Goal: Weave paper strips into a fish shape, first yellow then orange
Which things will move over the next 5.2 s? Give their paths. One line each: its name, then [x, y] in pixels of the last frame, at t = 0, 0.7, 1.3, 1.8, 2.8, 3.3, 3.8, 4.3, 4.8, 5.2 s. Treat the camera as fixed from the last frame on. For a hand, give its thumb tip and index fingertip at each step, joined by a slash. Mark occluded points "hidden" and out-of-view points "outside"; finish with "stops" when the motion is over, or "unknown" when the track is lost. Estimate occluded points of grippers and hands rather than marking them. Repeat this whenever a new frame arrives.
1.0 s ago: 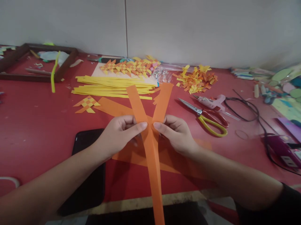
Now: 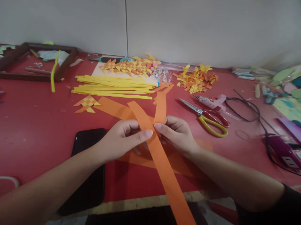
orange paper strip: [159, 156] [154, 153] [153, 153] [155, 149] [151, 147] [148, 144] [148, 138] [146, 137] [145, 133] [144, 132]
orange paper strip: [159, 122] [160, 150] [160, 150] [158, 127] [158, 139] [159, 142] [159, 136] [159, 135] [158, 130] [158, 129]
left hand: [153, 131]/[156, 134] [152, 131]/[154, 129] [153, 136]/[156, 134] [154, 135]/[152, 141] [154, 138]/[155, 142] [151, 135]/[152, 139] [155, 140]/[154, 143] [152, 136]/[152, 142] [155, 141]/[156, 146] [154, 139]/[152, 146]
right hand: [155, 124]/[158, 132] [155, 127]/[159, 133] [154, 133]/[157, 138] [155, 129]/[158, 135] [156, 131]/[153, 134] [155, 134]/[155, 136] [157, 129]/[154, 133] [155, 133]/[158, 140] [157, 133]/[157, 142] [155, 135]/[157, 144]

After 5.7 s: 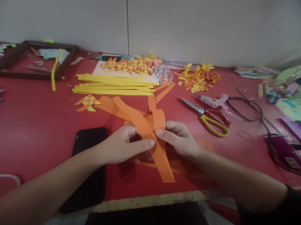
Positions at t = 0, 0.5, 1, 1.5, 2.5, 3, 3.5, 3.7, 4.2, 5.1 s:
orange paper strip: [144, 128] [143, 125] [141, 119] [144, 124] [133, 113] [146, 120] [171, 139] [164, 159] [161, 172] [157, 180]
orange paper strip: [160, 125] [157, 124] [161, 118] [159, 120] [146, 107] [169, 129] [205, 167] [193, 171] [181, 179] [175, 186]
left hand: [158, 141]/[159, 147] [155, 139]/[154, 148] [155, 132]/[157, 140] [157, 143]/[156, 144] [149, 122]/[147, 123] [155, 135]/[143, 165] [148, 138]/[143, 146] [145, 120]/[145, 127] [153, 127]/[155, 139] [154, 137]/[150, 140]
right hand: [157, 131]/[155, 138] [156, 133]/[157, 140] [158, 126]/[157, 133] [158, 132]/[156, 135] [156, 136]/[158, 135] [175, 112]/[177, 110] [182, 108]/[177, 111] [166, 120]/[164, 121] [157, 129]/[154, 129] [154, 136]/[157, 137]

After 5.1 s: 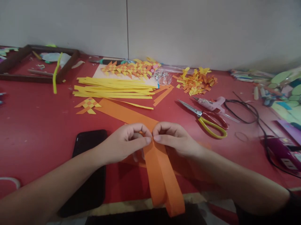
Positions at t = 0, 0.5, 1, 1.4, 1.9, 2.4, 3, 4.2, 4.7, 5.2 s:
left hand: [153, 139]/[149, 142] [154, 139]/[151, 144] [155, 138]/[151, 143] [154, 137]/[149, 143] [153, 135]/[149, 141] [151, 132]/[147, 138] [150, 132]/[146, 138] [155, 137]/[146, 144] stops
right hand: [153, 138]/[156, 139] [153, 140]/[157, 141] [153, 139]/[157, 140] [154, 139]/[158, 141] [153, 139]/[157, 140] [154, 137]/[160, 141] [154, 137]/[159, 140] [156, 137]/[160, 142] [155, 138]/[156, 141] [156, 138]/[161, 144]

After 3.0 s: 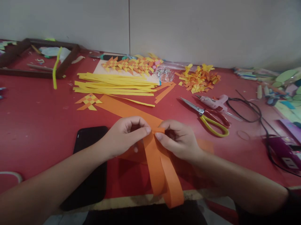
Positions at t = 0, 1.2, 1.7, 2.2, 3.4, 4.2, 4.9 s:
left hand: [152, 129]/[147, 135] [156, 134]/[147, 141] [156, 135]/[149, 139] [155, 134]/[152, 140] [156, 138]/[156, 142] [157, 140]/[161, 141] [157, 139]/[158, 142]
right hand: [155, 134]/[161, 137] [158, 134]/[161, 139] [157, 135]/[158, 138] [158, 135]/[162, 141] [157, 135]/[156, 137] stops

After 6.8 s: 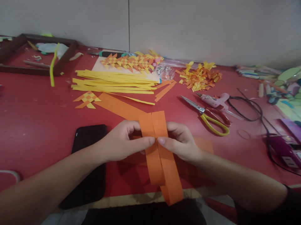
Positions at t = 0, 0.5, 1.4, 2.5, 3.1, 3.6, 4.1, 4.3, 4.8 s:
orange paper strip: [155, 169] [157, 168] [156, 163] [154, 176] [154, 178] [153, 180] [153, 171] [156, 166] [159, 126]
orange paper strip: [172, 176] [173, 176] [179, 167] [195, 178] stops
left hand: [157, 140]/[162, 138] [157, 138]/[162, 138] [156, 136]/[155, 140] [156, 136]/[146, 147] [156, 138]/[148, 150] [153, 143]/[145, 152] [154, 132]/[142, 142] [149, 123]/[141, 134] [136, 110]/[128, 110]
right hand: [158, 140]/[153, 137] [157, 139]/[154, 138] [164, 121]/[164, 124] [156, 134]/[158, 143] [158, 136]/[158, 143] [158, 141]/[160, 147] [204, 95]/[206, 101] [214, 78]/[221, 85] [180, 97]/[160, 106]

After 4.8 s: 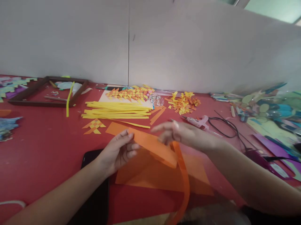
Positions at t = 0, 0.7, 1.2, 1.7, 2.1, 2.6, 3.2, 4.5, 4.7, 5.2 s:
orange paper strip: [154, 147] [157, 146] [169, 151] [167, 150] [176, 142] [170, 149] [166, 154] [167, 132] [166, 132] [168, 145]
left hand: [136, 135]/[130, 135] [145, 146]/[143, 138] [149, 154]/[145, 141] [145, 150]/[144, 146] [146, 148]/[146, 145] [146, 151]/[146, 150] [147, 152]/[148, 151] [144, 142]/[138, 138] [144, 142]/[138, 138] [150, 154]/[144, 142]
right hand: [166, 126]/[154, 131] [161, 142]/[164, 135] [152, 153]/[150, 153] [152, 153]/[151, 152] [153, 152]/[151, 151] [153, 152]/[149, 152] [154, 150]/[152, 153] [155, 142]/[155, 144] [156, 142]/[157, 144] [152, 149]/[152, 147]

